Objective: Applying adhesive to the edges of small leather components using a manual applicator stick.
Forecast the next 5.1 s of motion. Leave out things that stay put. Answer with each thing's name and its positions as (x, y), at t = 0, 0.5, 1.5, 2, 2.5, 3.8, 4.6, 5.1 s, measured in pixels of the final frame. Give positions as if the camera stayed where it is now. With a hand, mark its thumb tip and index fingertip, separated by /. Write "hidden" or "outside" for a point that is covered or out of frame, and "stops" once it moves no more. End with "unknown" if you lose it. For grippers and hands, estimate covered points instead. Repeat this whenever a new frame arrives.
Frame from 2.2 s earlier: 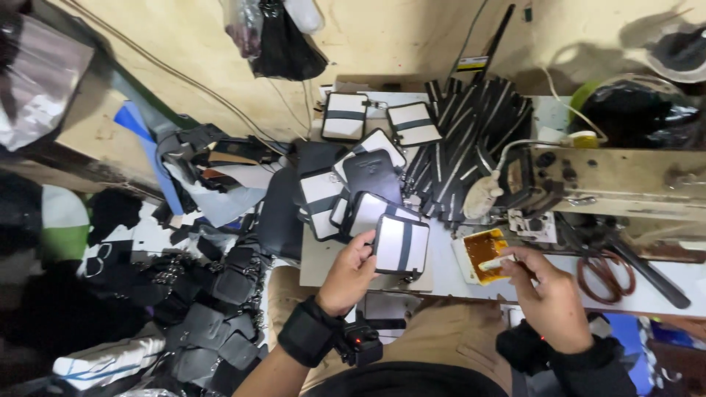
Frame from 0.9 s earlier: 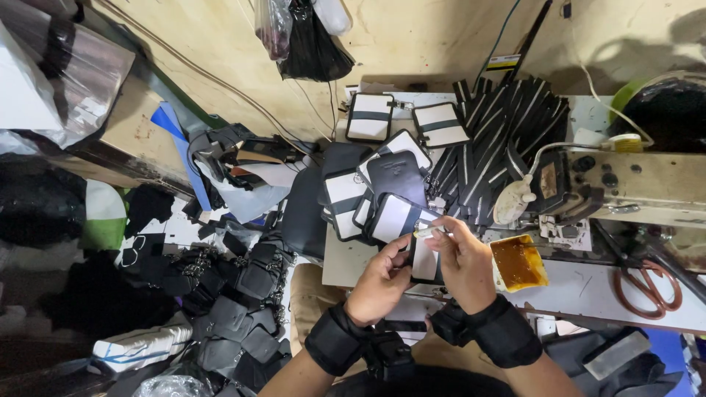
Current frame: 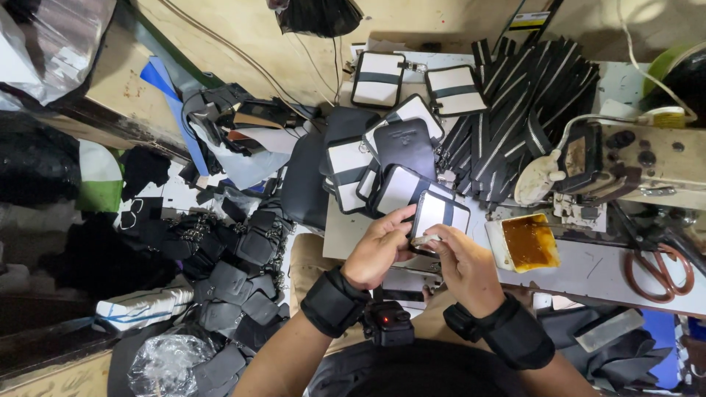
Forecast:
white panel with black leather edging and dark band: (440, 223) (437, 221) (440, 237) (436, 240) (441, 242) (430, 239) (438, 240) (449, 243)
white glue applicator stick: (426, 239) (427, 240) (433, 218) (430, 214) (431, 224) (537, 252) (550, 254) (490, 228)
left hand: (407, 233)/(418, 207) (408, 223)/(421, 208) (425, 240)/(425, 228) (423, 246)/(425, 224) (425, 245)/(425, 221) (404, 235)/(407, 219) (409, 235)/(410, 218) (419, 238)/(424, 223)
right hand: (433, 241)/(423, 234) (432, 242)/(422, 237) (447, 220)/(440, 212) (431, 218)/(428, 212) (434, 231)/(425, 226) (549, 256)/(552, 251) (548, 267)/(548, 255) (505, 241)/(496, 220)

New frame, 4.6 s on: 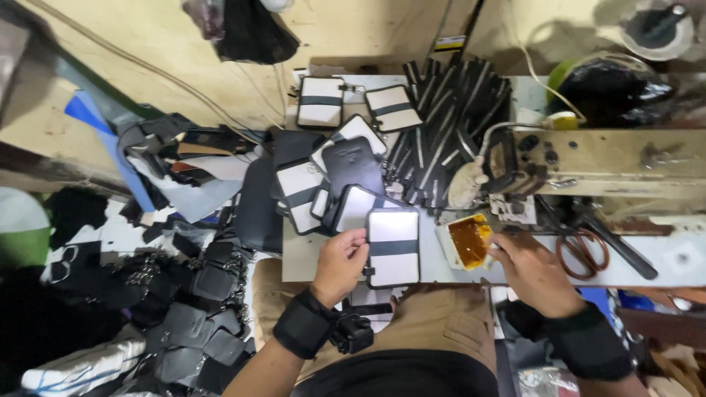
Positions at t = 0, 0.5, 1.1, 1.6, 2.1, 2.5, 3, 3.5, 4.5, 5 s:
white glue applicator stick: (492, 247) (434, 229) (401, 214) (398, 220) (395, 228) (390, 238) (412, 238) (409, 261) (398, 205) (391, 217)
left hand: (366, 246)/(366, 230) (375, 248)/(378, 232) (381, 250)/(388, 233) (383, 250)/(392, 231) (382, 250)/(388, 234) (384, 247)/(391, 227) (375, 245)/(376, 229) (367, 239)/(370, 225) (378, 263)/(379, 232) (381, 263)/(381, 232)
right hand: (492, 259)/(491, 248) (448, 240)/(438, 221) (409, 215)/(403, 209) (405, 223)/(395, 218) (401, 232)/(391, 226) (398, 244)/(386, 237) (429, 245)/(417, 238) (418, 261)/(410, 257) (405, 206)/(404, 197) (399, 218)/(392, 213)

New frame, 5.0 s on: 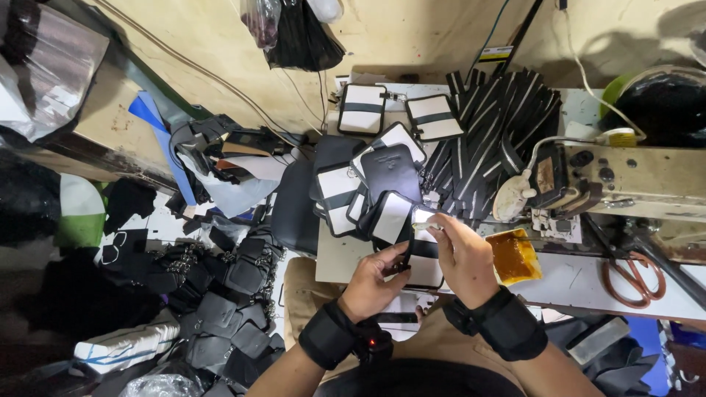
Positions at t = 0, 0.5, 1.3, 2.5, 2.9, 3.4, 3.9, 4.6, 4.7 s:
white panel with black leather edging and dark band: (426, 249) (432, 248) (423, 251) (437, 241) (438, 239) (447, 241) stops
white glue applicator stick: (427, 226) (426, 243) (511, 256) (551, 254) (553, 253) (483, 251) (442, 245) (437, 251) (434, 252)
left hand: (413, 272)/(414, 240) (410, 269)/(410, 238) (393, 263)/(398, 250) (405, 260)/(411, 240) (407, 259)/(414, 240) (414, 263)/(422, 242) stops
right hand: (435, 227)/(428, 222) (430, 247)/(424, 244) (515, 257)/(514, 254) (562, 263)/(558, 240) (564, 266)/(560, 241) (495, 260)/(489, 242) (452, 253)/(445, 241) (451, 259)/(439, 246) (451, 262)/(437, 246)

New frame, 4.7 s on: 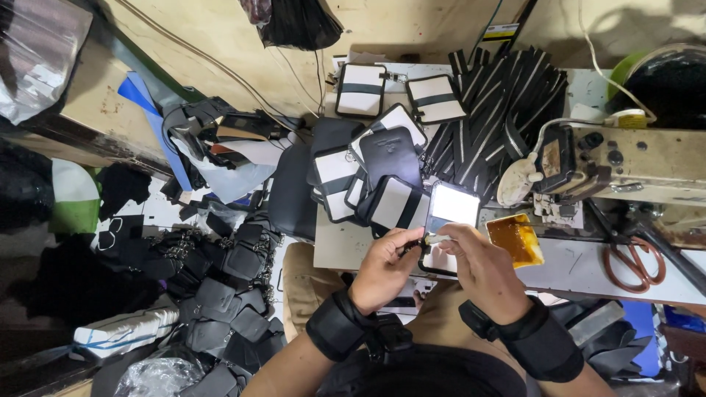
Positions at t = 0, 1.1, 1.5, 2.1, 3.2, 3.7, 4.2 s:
white panel with black leather edging and dark band: (450, 228) (448, 228) (447, 228) (445, 227) (439, 219) (445, 217) (446, 218)
white glue applicator stick: (438, 238) (432, 247) (429, 249) (458, 259) (523, 265) (458, 247) (434, 241)
left hand: (420, 250)/(427, 228) (420, 247)/(422, 224) (419, 245)/(421, 224) (414, 243)/(417, 224) (409, 239)/(410, 218) (415, 237)/(418, 217) (417, 237)/(420, 217)
right hand: (455, 249)/(441, 232) (451, 260)/(434, 243) (446, 261)/(431, 246) (474, 271)/(462, 252) (525, 260)/(522, 245) (473, 255)/(463, 239) (450, 249)/(436, 236)

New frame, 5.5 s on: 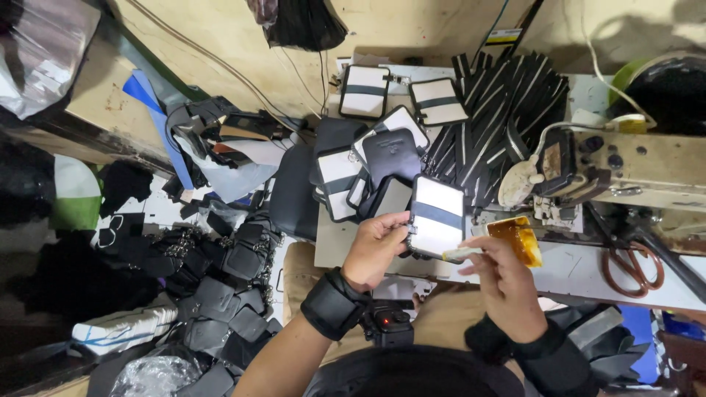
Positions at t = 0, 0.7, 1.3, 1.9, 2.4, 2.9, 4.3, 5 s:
white panel with black leather edging and dark band: (437, 217) (422, 217) (422, 225) (430, 239) (428, 241) (431, 239) (433, 246) (435, 239)
white glue applicator stick: (461, 253) (446, 246) (429, 259) (516, 247) (527, 253) (557, 243) (425, 226) (419, 255)
left hand: (408, 228)/(413, 213) (398, 247)/(374, 212) (401, 236)/(408, 233) (398, 245)/(403, 221) (399, 249)/(401, 218) (399, 247)/(412, 220) (410, 253)/(416, 220) (403, 236)/(412, 216)
right hand: (473, 257)/(468, 246) (460, 249)/(454, 241) (438, 261)/(431, 256) (517, 247)/(514, 242) (531, 251)/(527, 238) (571, 254)/(563, 227) (433, 225)/(424, 218) (431, 255)/(414, 247)

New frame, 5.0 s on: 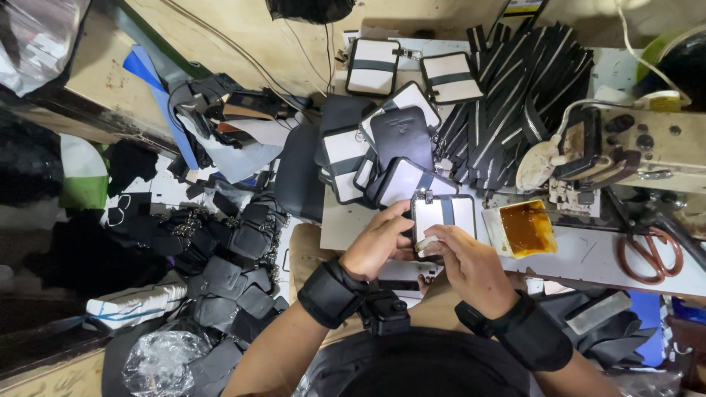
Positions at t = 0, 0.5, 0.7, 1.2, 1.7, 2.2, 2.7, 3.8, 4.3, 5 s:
white panel with black leather edging and dark band: (445, 225) (447, 231) (448, 232) (442, 232) (422, 241) (425, 261) (427, 256) (436, 242) (435, 239) (448, 244)
white glue applicator stick: (428, 241) (427, 254) (425, 255) (443, 254) (528, 241) (488, 238) (477, 249) (530, 230) (530, 237) (483, 210)
left hand: (411, 221)/(421, 201) (415, 237)/(419, 214) (419, 240)/(422, 211) (413, 232)/(416, 207) (406, 224)/(413, 206) (409, 228)/(420, 216) (405, 223)/(412, 207) (416, 250)/(416, 220) (415, 252)/(420, 214) (425, 255)/(426, 219)
right hand: (440, 242)/(423, 233) (438, 255)/(421, 249) (439, 258)/(419, 253) (470, 258)/(441, 250) (545, 249)/(537, 236) (502, 241)/(497, 228) (492, 247)/(483, 241) (538, 232)/(535, 219) (542, 235)/(537, 217) (496, 221)/(491, 202)

